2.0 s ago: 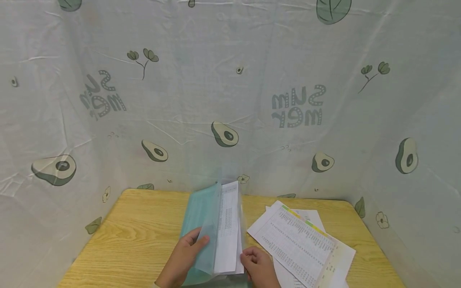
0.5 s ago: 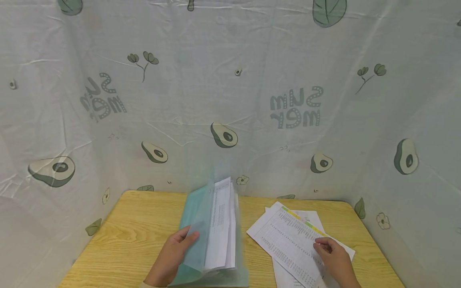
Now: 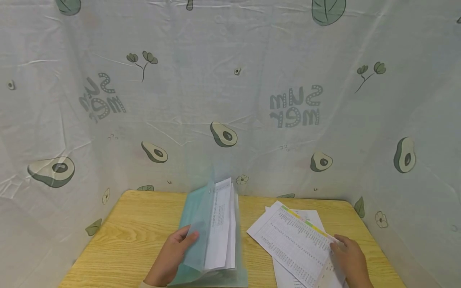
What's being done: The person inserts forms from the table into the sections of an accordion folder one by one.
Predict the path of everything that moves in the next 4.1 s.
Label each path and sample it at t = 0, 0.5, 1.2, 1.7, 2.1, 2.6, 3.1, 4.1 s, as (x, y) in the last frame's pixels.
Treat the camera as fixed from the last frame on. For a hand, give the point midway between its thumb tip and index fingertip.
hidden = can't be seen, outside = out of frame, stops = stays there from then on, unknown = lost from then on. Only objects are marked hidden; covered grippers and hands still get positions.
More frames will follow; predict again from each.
form with yellow and green edge: (300, 244) (298, 243) (290, 245) (284, 245) (282, 242) (279, 244) (281, 243) (284, 242)
right hand: (338, 240) (339, 243) (334, 257) (324, 258) (323, 252) (317, 254) unknown

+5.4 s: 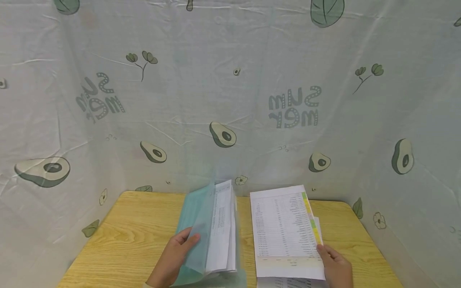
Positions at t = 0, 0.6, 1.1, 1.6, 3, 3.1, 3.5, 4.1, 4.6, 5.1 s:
form with yellow and green edge: (285, 230) (274, 231) (263, 230) (251, 230) (247, 235) (247, 235) (246, 234) (243, 235) (241, 236) (241, 238)
right hand: (323, 244) (313, 246) (301, 243) (287, 242) (270, 250) (269, 253) (268, 257) (254, 257) (248, 258) (245, 260)

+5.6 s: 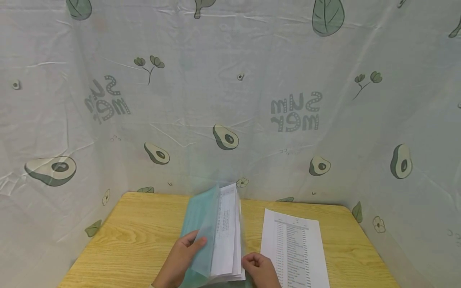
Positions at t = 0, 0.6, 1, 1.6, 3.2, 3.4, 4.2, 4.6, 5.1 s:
white form with printed table: (293, 251) (293, 251) (293, 251) (292, 250) hidden hidden (291, 242) (282, 240) (275, 238)
left hand: (212, 234) (211, 234) (210, 232) (211, 232) (206, 233) stops
right hand: (246, 261) (270, 257) (318, 261) (325, 269) unknown

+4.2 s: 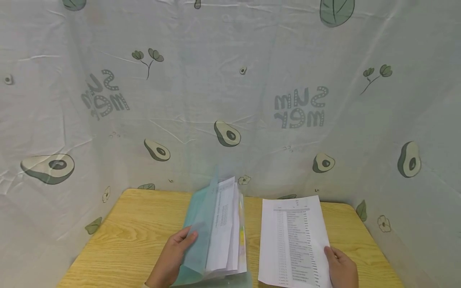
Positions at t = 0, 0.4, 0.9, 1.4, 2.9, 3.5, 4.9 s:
teal accordion folder: (206, 231) (206, 233) (206, 233) (207, 233) (210, 235) (213, 235) (218, 237)
form with yellow and green edge: (242, 234) (242, 236) (243, 236) (243, 235) (247, 239) (248, 239) (253, 242)
white form with printed table: (294, 242) (284, 238) (277, 237) (272, 236) (263, 235) (259, 238) (256, 247)
left hand: (204, 228) (204, 229) (205, 230) (206, 229) (210, 231) (213, 233) (220, 235)
right hand: (330, 246) (321, 242) (313, 236) (308, 236) (294, 232) (274, 235) (261, 246)

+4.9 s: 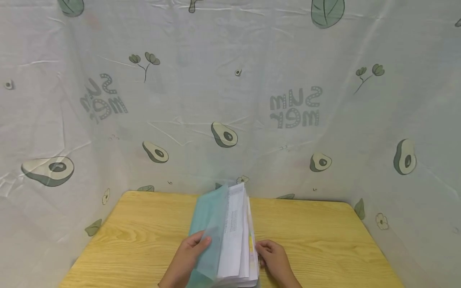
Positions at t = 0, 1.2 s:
left hand: (217, 234) (245, 249)
right hand: (259, 246) (274, 253)

